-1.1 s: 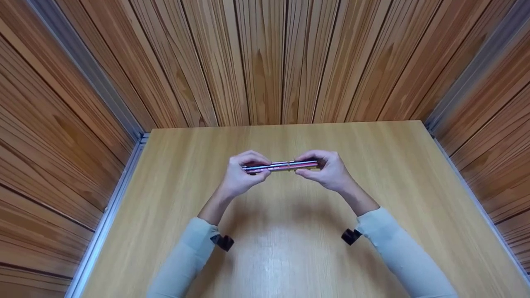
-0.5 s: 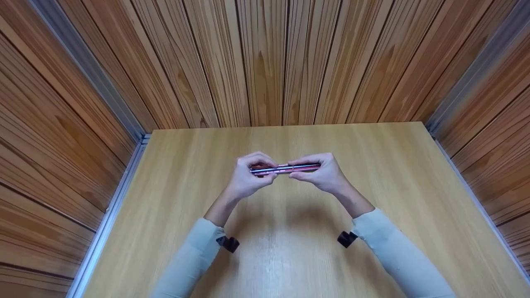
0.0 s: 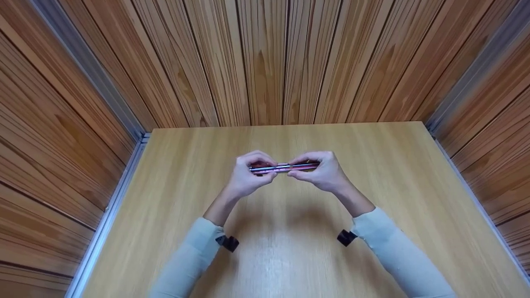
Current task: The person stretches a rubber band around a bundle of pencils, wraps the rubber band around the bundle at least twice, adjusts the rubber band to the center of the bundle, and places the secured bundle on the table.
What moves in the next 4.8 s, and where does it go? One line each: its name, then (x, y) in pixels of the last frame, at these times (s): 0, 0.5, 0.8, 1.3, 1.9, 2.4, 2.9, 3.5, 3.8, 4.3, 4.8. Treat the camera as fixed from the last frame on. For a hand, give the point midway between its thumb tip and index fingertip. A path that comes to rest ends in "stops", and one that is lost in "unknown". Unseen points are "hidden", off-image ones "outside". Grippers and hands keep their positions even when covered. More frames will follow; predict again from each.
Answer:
bundle of colored pencils with rubber band: (284, 168) (284, 168) (284, 170) (283, 169) (285, 167) (282, 162) (284, 160) (284, 163) (282, 160) (280, 171) (282, 184)
left hand: (280, 170) (278, 170) (281, 172) (278, 171) (277, 170) (269, 164) (275, 162) (278, 164) (274, 162) (268, 173) (270, 186)
right hand: (293, 170) (297, 171) (293, 173) (293, 172) (300, 169) (305, 163) (301, 164) (294, 165) (294, 162) (297, 171) (299, 184)

